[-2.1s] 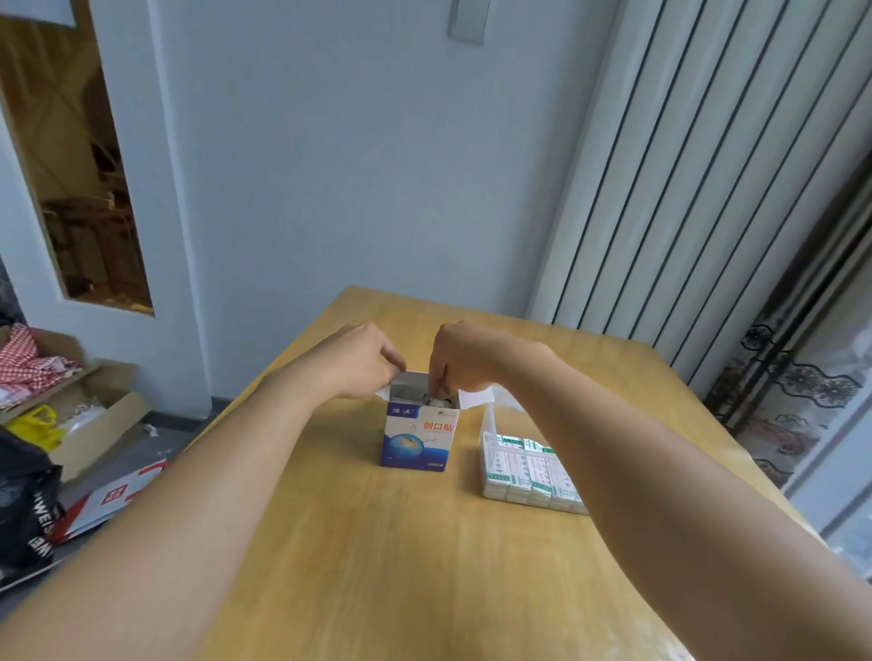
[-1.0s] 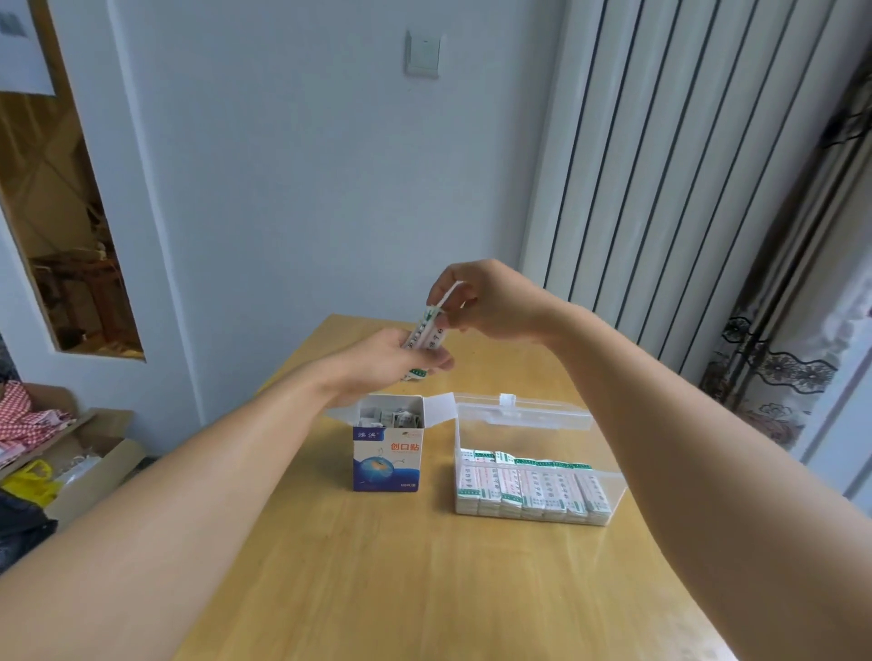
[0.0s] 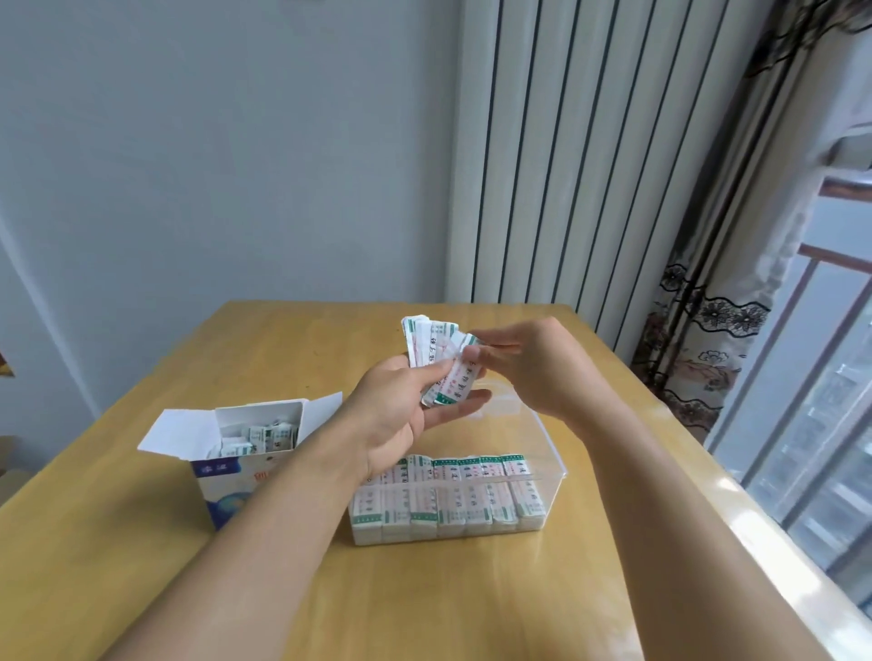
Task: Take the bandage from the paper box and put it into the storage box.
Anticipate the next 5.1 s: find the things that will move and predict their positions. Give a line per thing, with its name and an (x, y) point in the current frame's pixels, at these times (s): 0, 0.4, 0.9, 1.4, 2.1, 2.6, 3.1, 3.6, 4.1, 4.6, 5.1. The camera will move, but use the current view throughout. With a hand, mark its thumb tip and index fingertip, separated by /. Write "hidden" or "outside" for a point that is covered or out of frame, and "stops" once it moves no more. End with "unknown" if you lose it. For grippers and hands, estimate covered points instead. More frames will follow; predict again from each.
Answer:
bunch of wrapped bandages: (433, 357) (430, 359) (428, 354) (427, 350) (423, 348) (411, 337) (441, 375) (417, 368) stops
white and green wrapped bandage: (458, 372) (455, 370) (455, 374) (457, 374) (465, 365) (492, 432) (456, 494) (456, 494) (456, 494) (441, 494) (472, 437)
left hand: (449, 364)/(465, 360) (439, 360)/(456, 362) (439, 369)/(460, 366) (431, 381)/(451, 366) (417, 380)/(443, 370) (413, 373)/(438, 369) (439, 367)/(474, 390) (447, 374)/(440, 380) (452, 369)/(439, 369) (452, 368)/(442, 370) (445, 367)/(448, 381)
right hand: (468, 348)/(460, 342) (468, 347)/(469, 342) (469, 356)/(454, 336) (474, 351)/(463, 354) (483, 341)/(483, 333) (491, 406)/(487, 399) (459, 352)/(458, 341) (468, 443)/(482, 444) (481, 464)/(494, 451) (458, 471)/(478, 461) (499, 413)/(494, 405)

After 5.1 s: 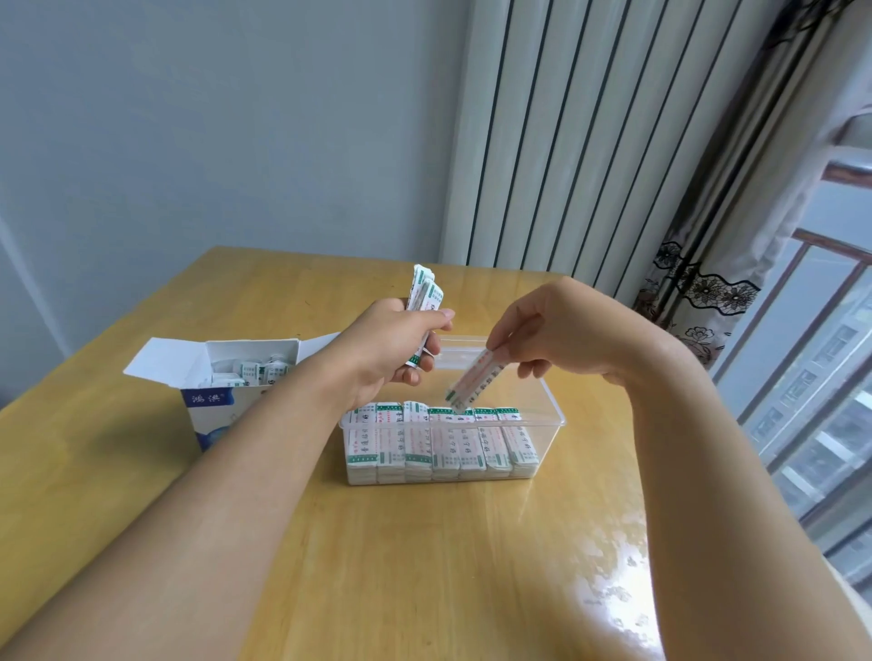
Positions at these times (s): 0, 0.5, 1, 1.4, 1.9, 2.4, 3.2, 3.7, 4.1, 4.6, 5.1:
bunch of wrapped bandages: (422, 308) (427, 301) (427, 302) (431, 305) (429, 313) (447, 316) (431, 301) (430, 299) (425, 299) (421, 284) (419, 284)
white and green wrapped bandage: (476, 379) (506, 405) (490, 425) (491, 435) stops
white and green wrapped bandage: hidden hidden hidden hidden hidden (464, 337) (450, 332) (449, 336) (491, 334) (519, 426) (518, 434)
left hand: (448, 312)/(449, 329) (460, 308)/(454, 315) (461, 308)/(453, 315) (465, 311)/(456, 318) (433, 306)/(457, 323) (453, 305)/(476, 327) (439, 313)/(460, 329) (438, 316)/(452, 329) (428, 306)/(440, 310) (425, 292)/(441, 296) (426, 289)/(439, 294)
right hand: (501, 361)/(496, 353) (505, 374)/(492, 375) (487, 392)/(486, 392) (492, 398)/(486, 398) (490, 323)/(483, 313) (480, 324)/(481, 301) (471, 318)/(469, 304) (475, 311)/(462, 309) (512, 306)/(503, 308) (509, 388)/(488, 393) (503, 366)/(487, 370)

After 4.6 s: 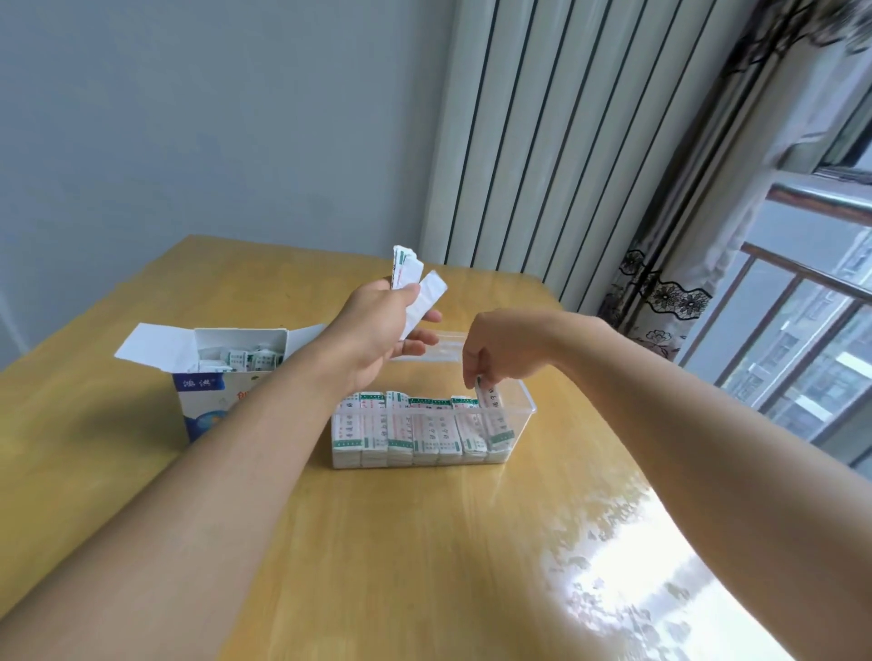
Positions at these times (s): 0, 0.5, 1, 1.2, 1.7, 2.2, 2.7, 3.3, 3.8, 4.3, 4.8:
bunch of wrapped bandages: (407, 279) (405, 280) (402, 282) (412, 293) (423, 314) (408, 319) (418, 316) (425, 327) (426, 332) (426, 318) (464, 349)
white-backed wrapped bandage: (422, 303) (419, 306) (414, 321) (414, 333) (433, 340) (456, 274) (420, 320) hidden hidden hidden hidden
left hand: (411, 287)/(425, 291) (412, 284)/(423, 290) (413, 286)/(428, 292) (423, 299)/(439, 306) (431, 307)/(451, 325) (418, 293)/(434, 316) (434, 305)/(446, 307) (428, 287)/(459, 336) (412, 323)/(436, 328) (410, 318)/(437, 317) (404, 294)/(429, 290)
right hand: (486, 379)/(467, 384) (481, 359)/(466, 363) (465, 314)/(465, 306) (429, 313)/(451, 317) (447, 314)/(461, 323) (482, 255)/(486, 250) (453, 283)/(448, 259) (444, 306)/(451, 304) (439, 327)/(429, 307) (446, 302)/(443, 286) (482, 330)/(473, 314)

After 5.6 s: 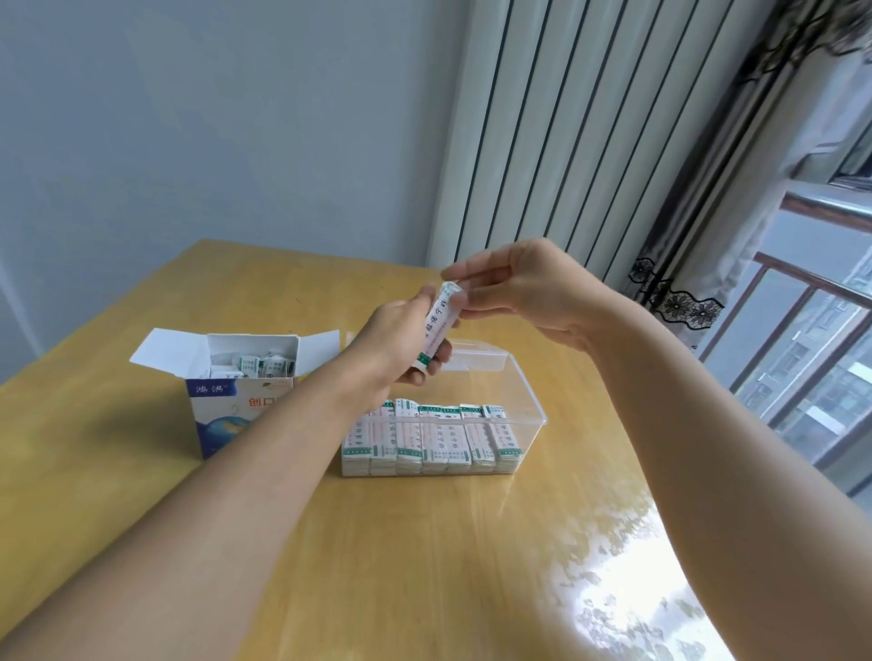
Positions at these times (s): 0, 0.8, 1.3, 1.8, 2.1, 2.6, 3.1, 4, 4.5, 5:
bunch of wrapped bandages: (437, 327) (484, 378) (479, 419) (479, 428) (481, 432) (480, 431) (481, 429) (460, 430) stops
right hand: (459, 305)/(452, 288) (494, 354)/(482, 344) (477, 396)/(466, 385) (471, 401)/(471, 393) (475, 405)/(474, 393) (477, 399)/(461, 396) (473, 403)/(470, 389) (459, 399)/(451, 395) (474, 387)/(464, 388) (476, 389)/(453, 393)

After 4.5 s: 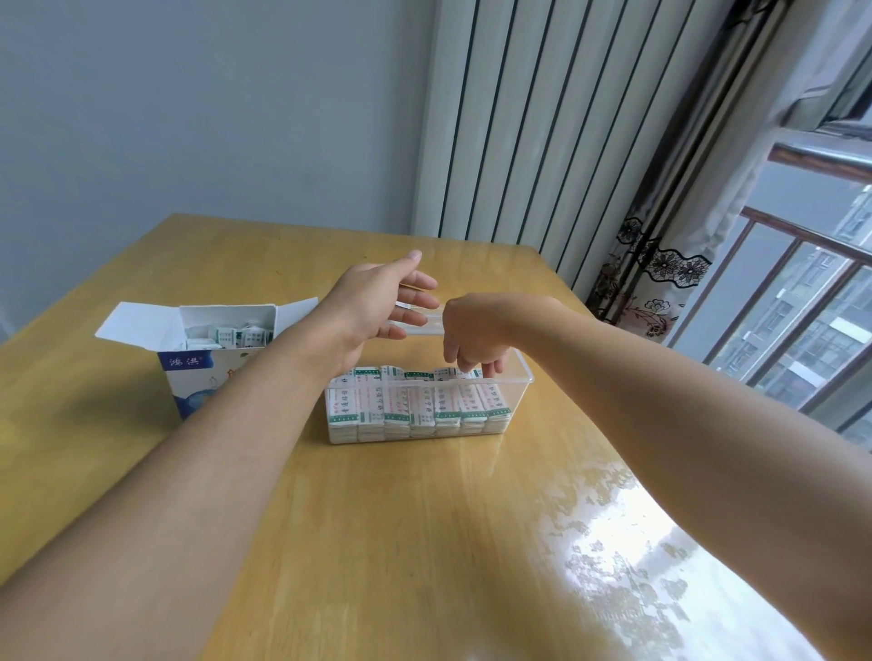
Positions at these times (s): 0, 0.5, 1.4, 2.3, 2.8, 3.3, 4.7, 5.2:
left hand: (415, 251)/(437, 286) (415, 252)/(436, 287) (418, 256)/(437, 291) (338, 185)/(370, 216) (345, 191)/(375, 222) (278, 147)/(302, 155) (188, 337)/(189, 339) (210, 291)/(194, 298)
right hand: (461, 351)/(452, 353) (463, 353)/(440, 359) (464, 354)/(456, 358) (415, 352)/(402, 372) (411, 358)/(385, 370) (386, 323)/(369, 311) (270, 330)/(275, 323) (248, 288)/(240, 280)

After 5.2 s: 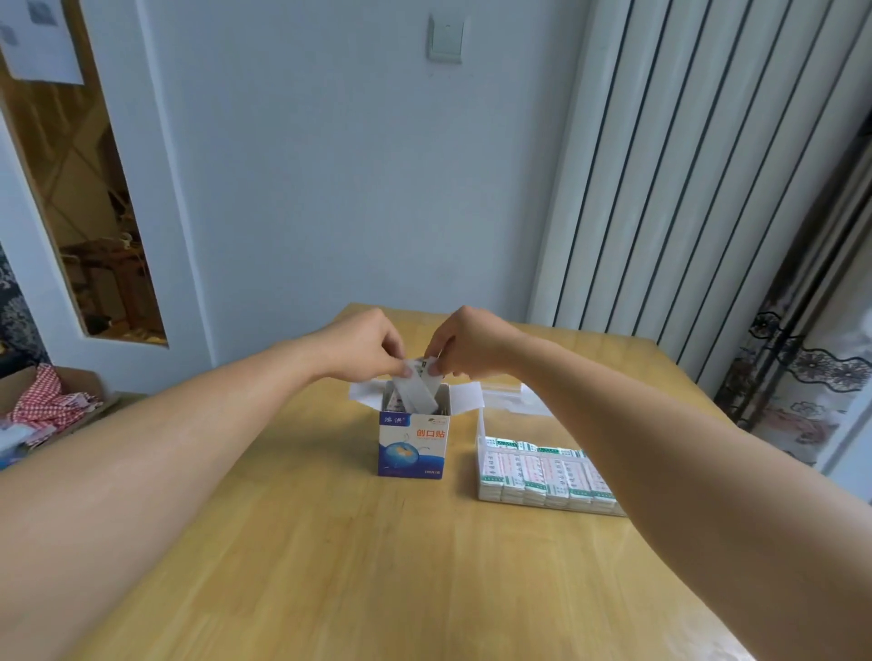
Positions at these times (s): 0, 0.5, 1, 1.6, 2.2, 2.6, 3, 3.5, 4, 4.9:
handful of wrapped bandages: (416, 387) (421, 358) (514, 338) (565, 383) (549, 381) (565, 377) (555, 369) (542, 359) (540, 355) (477, 323)
white-backed wrapped bandage: hidden hidden hidden (581, 367) (577, 330) (575, 375) hidden hidden hidden hidden
white and green wrapped bandage: hidden hidden hidden hidden hidden hidden (568, 375) (558, 375) (554, 375) (520, 414)
left hand: (412, 370)/(403, 375) (403, 336)/(400, 342) (505, 312)/(504, 315) (556, 354)/(572, 367) (550, 364)/(569, 374) (568, 359)/(588, 356) (560, 352)/(571, 350) (549, 364)/(560, 368) (541, 368)/(560, 365) (482, 319)/(492, 310)
right hand: (433, 370)/(427, 363) (465, 335)/(461, 335) (548, 317)/(541, 307) (585, 341)/(589, 337) (592, 325)/(595, 324) (573, 365)/(574, 332) (582, 355)/(579, 347) (579, 355)/(578, 343) (578, 353)/(573, 339) (533, 395)/(525, 388)

